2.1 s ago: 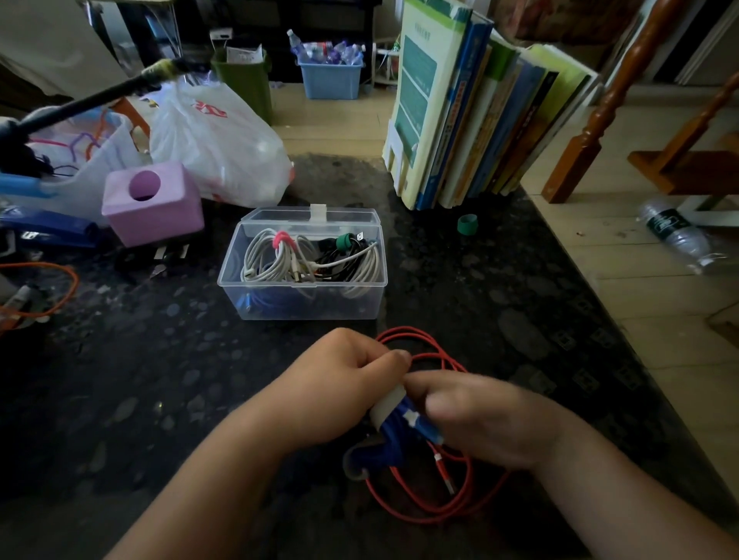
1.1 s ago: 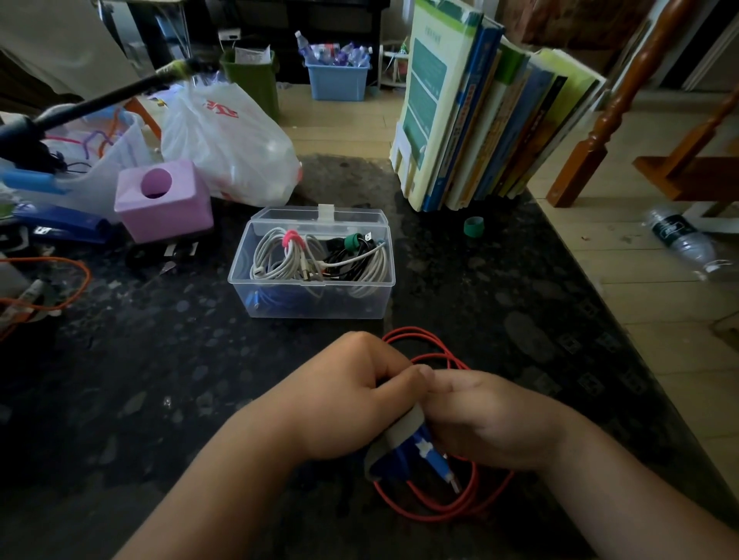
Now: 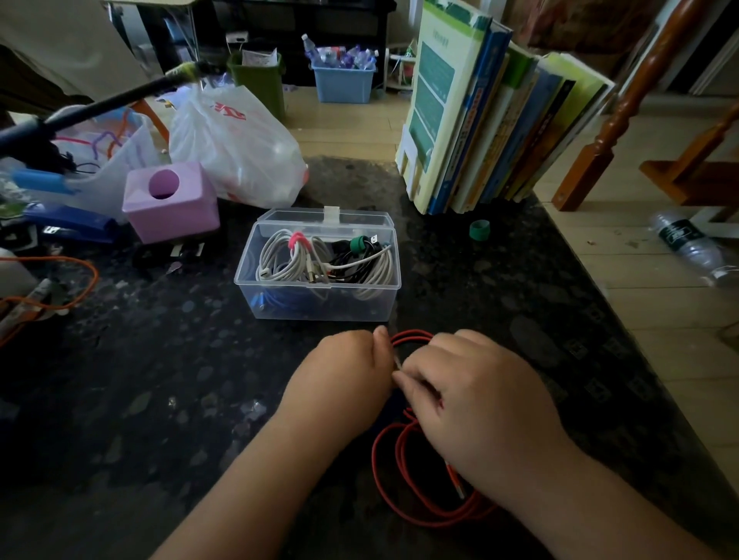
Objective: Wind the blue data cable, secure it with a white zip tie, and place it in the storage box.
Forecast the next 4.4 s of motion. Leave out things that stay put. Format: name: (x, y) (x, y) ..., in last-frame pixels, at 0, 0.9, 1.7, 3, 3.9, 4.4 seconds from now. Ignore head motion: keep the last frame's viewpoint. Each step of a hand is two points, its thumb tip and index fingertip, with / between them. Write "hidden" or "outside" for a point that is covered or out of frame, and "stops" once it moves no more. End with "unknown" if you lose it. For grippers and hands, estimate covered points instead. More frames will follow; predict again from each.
blue data cable: hidden (426, 370) (399, 389) (446, 473) (374, 417) (366, 347)
white cable tie strap: (396, 361) (408, 360) (393, 355) hidden (374, 355) hidden
left hand: (388, 324)/(376, 372) (412, 322)/(407, 347) (423, 353)/(426, 341) (469, 409)/(468, 358) (359, 310)/(379, 347) (349, 256)/(368, 296)
right hand: (401, 374)/(417, 390) (402, 375)/(411, 326) (384, 409)/(402, 373) (435, 435)/(428, 443) (384, 385)/(370, 354) (392, 331)/(385, 313)

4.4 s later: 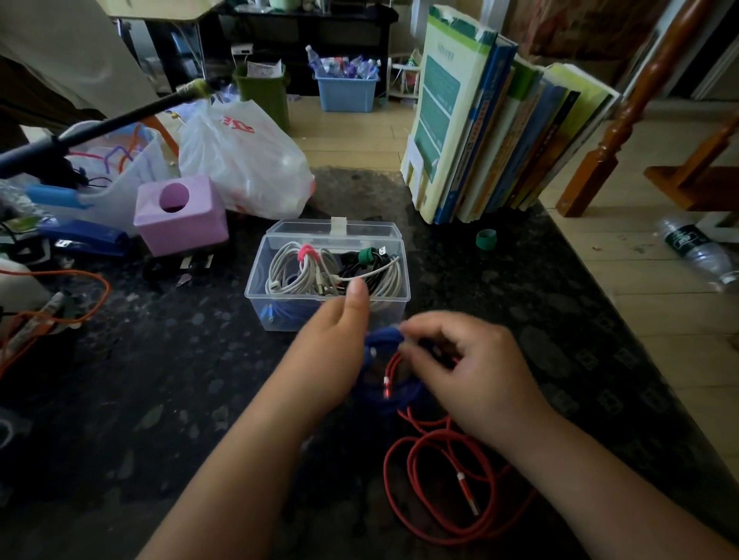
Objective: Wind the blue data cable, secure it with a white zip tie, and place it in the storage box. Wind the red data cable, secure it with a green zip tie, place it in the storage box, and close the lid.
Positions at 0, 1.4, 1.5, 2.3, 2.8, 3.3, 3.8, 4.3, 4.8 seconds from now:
blue data cable: (383, 367) (352, 294) (382, 314) stops
red data cable: (446, 456) (446, 456) (446, 456) (474, 409) (530, 373) (429, 369) (407, 313) (490, 408) (554, 382)
left hand: (361, 272)/(378, 309) (363, 322)/(373, 308) (382, 342)/(386, 336) (410, 337)/(404, 330) (415, 438)/(411, 428) (368, 298)/(400, 300) (266, 252)/(246, 304) (373, 292)/(354, 350) (250, 227)/(265, 248)
right hand: (404, 345)/(397, 327) (429, 293)/(417, 297) (455, 346)/(449, 340) (504, 292)/(495, 300) (584, 271)/(582, 275) (443, 349)/(431, 348) (497, 335)/(475, 355) (477, 321)/(450, 306) (531, 328)/(521, 333)

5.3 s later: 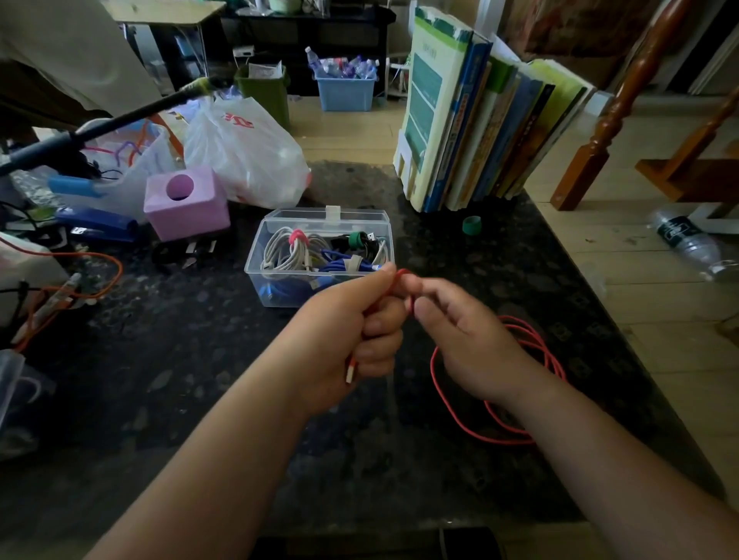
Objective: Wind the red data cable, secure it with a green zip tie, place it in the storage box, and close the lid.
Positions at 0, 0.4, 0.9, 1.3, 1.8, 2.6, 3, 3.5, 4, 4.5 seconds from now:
red data cable: (497, 375) (503, 369) (492, 365) (481, 366) (422, 343) (455, 327) (398, 309) (416, 305) (382, 352) (412, 370)
left hand: (395, 262)/(421, 290) (353, 265)/(366, 232) (390, 277)/(395, 347) (330, 224)/(369, 240) (396, 316)/(383, 324) (415, 320)/(369, 348) (387, 276)/(350, 328) (361, 256)/(328, 306) (342, 248)/(357, 251) (397, 317)/(363, 346)
right hand: (413, 300)/(396, 296) (343, 398)/(341, 423) (440, 273)/(451, 293) (373, 404)/(360, 415) (442, 360)/(418, 344) (493, 279)/(485, 263) (390, 319)/(382, 303) (482, 315)/(473, 311) (385, 422)/(358, 413) (440, 329)/(473, 340)

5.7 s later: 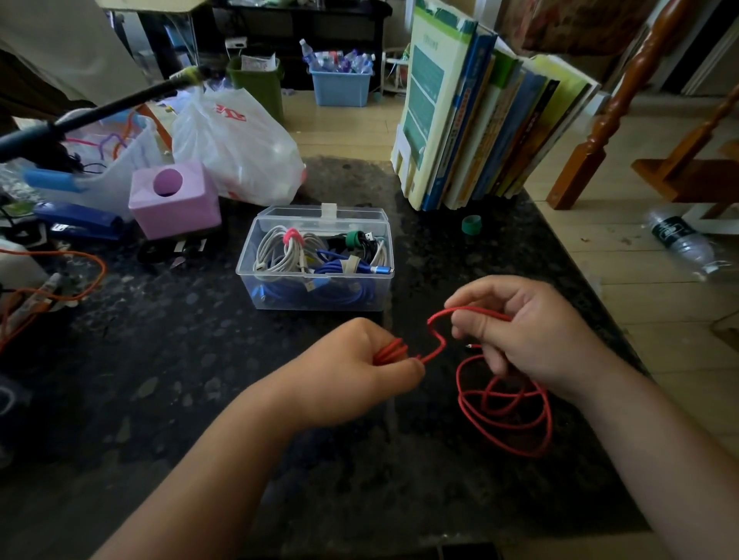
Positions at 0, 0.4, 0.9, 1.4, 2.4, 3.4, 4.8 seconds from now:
red data cable: (468, 375) (416, 356) (356, 320) (338, 315) (415, 339) (403, 307) (406, 334)
left hand: (423, 367)/(384, 395) (406, 271)/(393, 320) (348, 250)/(357, 231) (337, 299)/(346, 255) (434, 351)/(379, 376) (359, 245)/(341, 303) (401, 278)/(392, 352)
right hand: (449, 315)/(443, 305) (383, 378)/(382, 424) (361, 492)/(381, 534) (346, 432)/(377, 429) (441, 319)/(460, 331) (443, 394)/(419, 389) (415, 366)/(408, 354)

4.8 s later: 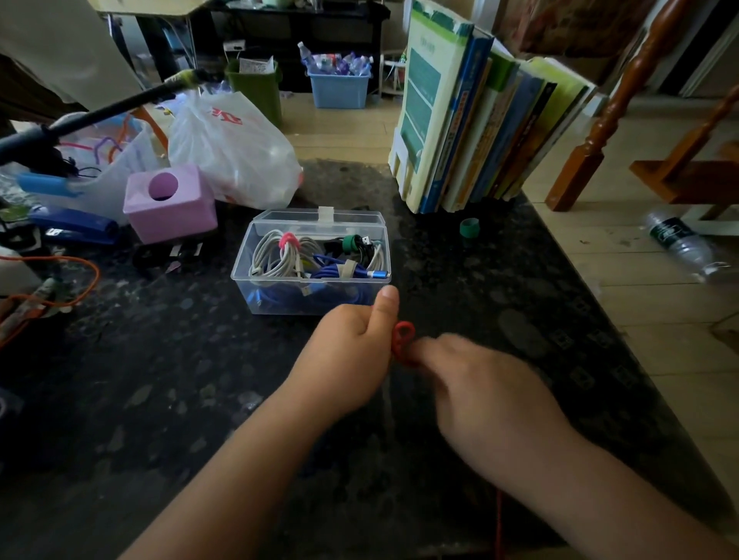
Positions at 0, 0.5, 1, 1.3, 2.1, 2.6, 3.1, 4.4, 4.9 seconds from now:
red data cable: (402, 341) (404, 328) (442, 350) (414, 331) (358, 284) (372, 304) (345, 291) (419, 350) (353, 307)
left hand: (396, 284)/(388, 359) (406, 315)/(374, 371) (483, 366)/(462, 400) (398, 275)/(435, 267) (391, 298)/(395, 254) (360, 258)/(401, 271) (378, 290)/(378, 303) (395, 278)/(418, 397) (318, 221)/(389, 283)
right hand: (412, 373)/(404, 360) (487, 340)/(476, 355) (487, 339)/(459, 335) (415, 410)/(403, 404) (359, 419)/(396, 448) (456, 322)/(457, 359) (400, 366)/(412, 414) (473, 294)/(464, 298) (379, 420)/(393, 421)

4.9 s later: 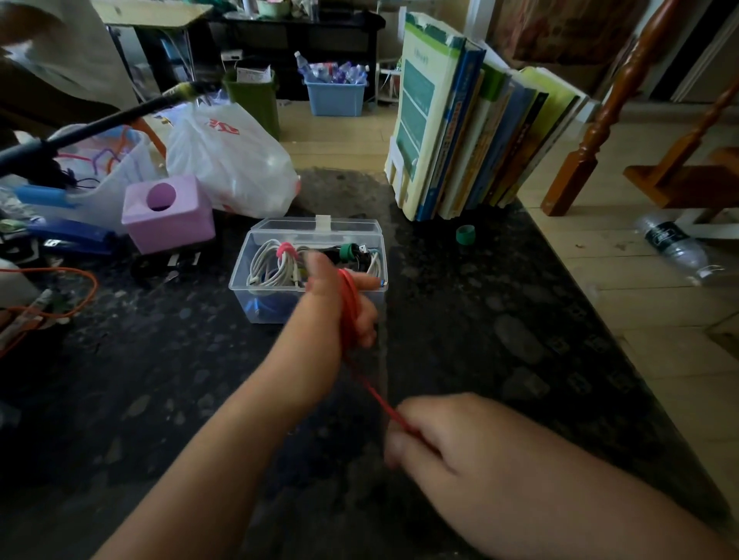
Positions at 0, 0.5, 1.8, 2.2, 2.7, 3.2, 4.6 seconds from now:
red data cable: (350, 318) (416, 368) (434, 370) (406, 337) (417, 342) (410, 360) (387, 346)
left hand: (314, 232)/(385, 292) (374, 264)/(404, 382) (438, 314)/(410, 397) (358, 260)/(371, 357) (407, 268)/(416, 341) (420, 286)/(393, 357) (380, 307)/(370, 324)
right hand: (376, 430)/(390, 431) (457, 328)/(441, 346) (442, 322)/(417, 328) (424, 344)/(405, 384) (436, 330)/(419, 352) (415, 358)/(416, 363) (464, 239)/(473, 237)

